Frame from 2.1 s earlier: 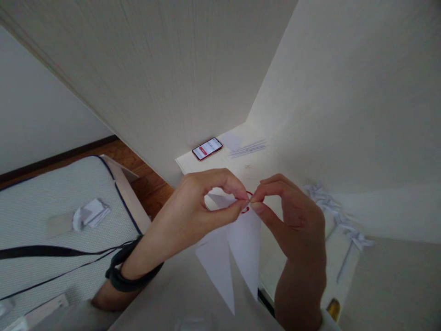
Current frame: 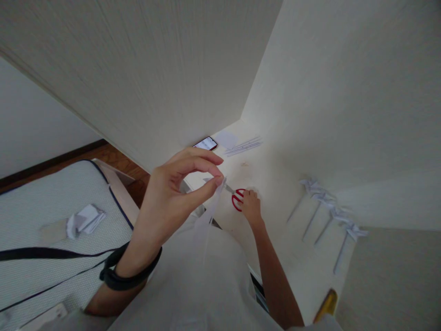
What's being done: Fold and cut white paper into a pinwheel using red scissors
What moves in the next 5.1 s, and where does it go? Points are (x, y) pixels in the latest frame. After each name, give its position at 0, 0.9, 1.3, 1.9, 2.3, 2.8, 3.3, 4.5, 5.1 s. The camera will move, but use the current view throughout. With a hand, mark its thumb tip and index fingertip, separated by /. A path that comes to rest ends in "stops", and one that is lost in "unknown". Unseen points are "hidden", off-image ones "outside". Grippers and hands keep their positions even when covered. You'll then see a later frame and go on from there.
white paper with diagonal cuts: (208, 217) (213, 212) (208, 223) (211, 231) (215, 231) (213, 232) (211, 233) (201, 233) (202, 233)
red-handled scissors: (236, 195) (279, 182) (258, 190) (254, 199) (253, 199) (253, 200) (252, 199) (257, 201) (256, 201)
left hand: (221, 177)/(223, 179) (229, 179)/(233, 184) (226, 185)/(231, 189) (229, 191)/(232, 192) (233, 196)/(233, 189) (226, 192)/(229, 192) (225, 187)/(228, 190) (229, 193)/(235, 193) (227, 192)/(231, 194)
right hand: (237, 194)/(241, 188) (256, 179)/(272, 177) (239, 189)/(262, 188) (246, 198)/(259, 192) (251, 199)/(259, 195) (248, 201)/(259, 195) (254, 202)/(260, 197) stops

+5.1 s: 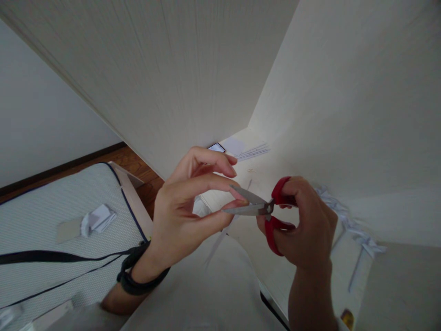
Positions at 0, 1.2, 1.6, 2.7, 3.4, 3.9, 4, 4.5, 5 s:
white paper with diagonal cuts: (223, 235) (222, 234) (223, 232) (223, 225) (219, 224) (215, 215) (216, 215) (222, 212) (238, 213)
red-handled scissors: (268, 209) (267, 210) (267, 208) (267, 207) (265, 205) (263, 189) (259, 192) (250, 202) hidden
left hand: (244, 199)/(248, 201) (241, 198)/(252, 199) (239, 197)/(250, 199) (244, 195)/(249, 191) (235, 193)/(242, 190) (235, 188)/(236, 186) (235, 188)/(235, 186) (243, 184)/(245, 184) (237, 181)/(237, 185)
right hand: (268, 210)/(276, 207) (267, 211)/(278, 212) (274, 208)/(279, 211) (269, 209)/(275, 207) (267, 206)/(276, 209) (255, 193)/(263, 191) (256, 194)/(260, 192) (250, 203)/(253, 197) (246, 199)/(249, 193)

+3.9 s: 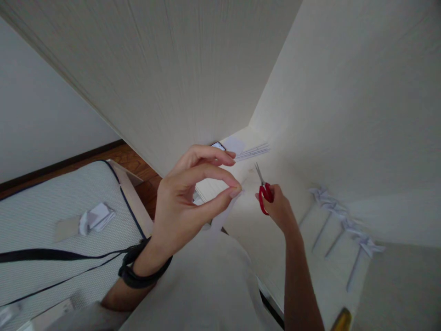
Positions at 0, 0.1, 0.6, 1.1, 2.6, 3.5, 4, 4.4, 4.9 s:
white paper with diagonal cuts: (220, 218) (221, 217) (227, 214) (243, 214) (242, 214) (239, 209) (238, 218) (247, 216) (245, 223)
red-handled scissors: (264, 188) (259, 191) (250, 202) hidden (256, 207) stops
left hand: (240, 190)/(242, 188) (240, 190)/(241, 188) (248, 185)/(251, 186) (241, 182)/(242, 186) (251, 188)/(244, 174) (243, 187)/(237, 175) (247, 198)/(245, 174) (247, 187)/(255, 187) (245, 200)/(247, 200)
right hand: (257, 193)/(264, 191) (257, 194)/(261, 192) (250, 202)/(253, 197) (247, 198)/(249, 192) (252, 193)/(251, 196) (276, 196)/(267, 181) (263, 196)/(263, 198) (257, 197)/(256, 201) (263, 191)/(264, 191)

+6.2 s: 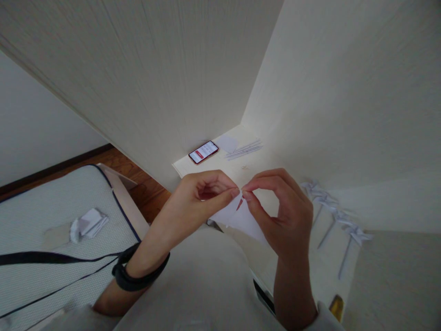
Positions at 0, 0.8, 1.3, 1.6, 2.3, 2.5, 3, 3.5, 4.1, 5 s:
white paper with diagonal cuts: (236, 214) (234, 213) (234, 215) (234, 214) (234, 212) (235, 213) (230, 226) (225, 256) (230, 254) (225, 254)
left hand: (240, 194)/(238, 203) (241, 193)/(238, 198) (241, 195)/(238, 202) (240, 198)/(241, 205) (239, 195)/(239, 203) (239, 196)/(240, 205) (243, 201)/(242, 209) (249, 237)/(246, 237) (248, 229)/(247, 230) (246, 229)/(245, 232)
right hand: (247, 189)/(246, 192) (248, 195)/(240, 195) (248, 189)/(242, 193) (240, 193)/(244, 195) (242, 190)/(243, 195) (243, 191)/(244, 195) (257, 194)/(247, 194) (248, 234)/(249, 234) (252, 230)/(249, 232) (255, 227)/(247, 231)

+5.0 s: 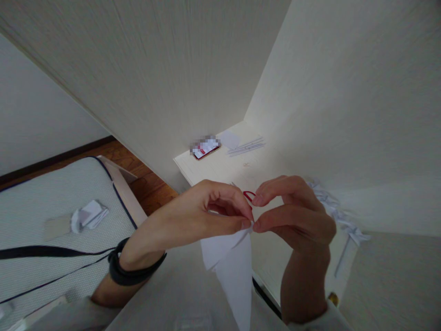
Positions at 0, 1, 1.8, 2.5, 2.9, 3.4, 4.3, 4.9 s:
white paper with diagonal cuts: (231, 252) (235, 244) (239, 240) (243, 231) (241, 240) (227, 225) (216, 227) (215, 206)
left hand: (253, 228)/(251, 231) (253, 226)/(250, 222) (255, 204)/(257, 211) (259, 203)/(261, 211) (258, 203)/(264, 209) (252, 197)/(255, 205) (247, 192)/(246, 197) (246, 174)/(243, 180)
right hand: (262, 226)/(254, 229) (254, 215)/(251, 217) (254, 196)/(257, 198) (263, 201)/(258, 202) (263, 193)/(259, 200) (251, 190)/(256, 198) (256, 189)/(260, 193) (241, 193)/(244, 189)

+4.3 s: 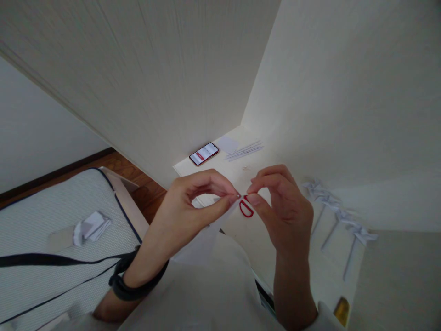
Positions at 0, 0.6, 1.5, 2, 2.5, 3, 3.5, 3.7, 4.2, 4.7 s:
white paper with diagonal cuts: (210, 232) (207, 211) (202, 219) (198, 225) (199, 225) (198, 224) (201, 225) stops
red-handled scissors: (243, 201) (242, 199) (256, 194) (254, 202) (252, 202) (252, 203) (255, 204) stops
left hand: (239, 196)/(238, 201) (236, 179)/(233, 184) (230, 189)/(231, 189) (226, 191)/(228, 195) (225, 191)/(226, 198) (224, 189)/(225, 197) (226, 193)/(230, 197) (225, 192)/(230, 197) (228, 193)/(231, 198) (229, 190)/(232, 198)
right hand: (249, 192)/(251, 196) (241, 197)/(245, 193) (236, 215)/(257, 190) (237, 213)/(259, 198) (237, 209)/(258, 197) (243, 207)/(260, 200) (250, 207)/(263, 199) (252, 208)/(263, 200) (248, 214)/(263, 199) (251, 208)/(264, 199)

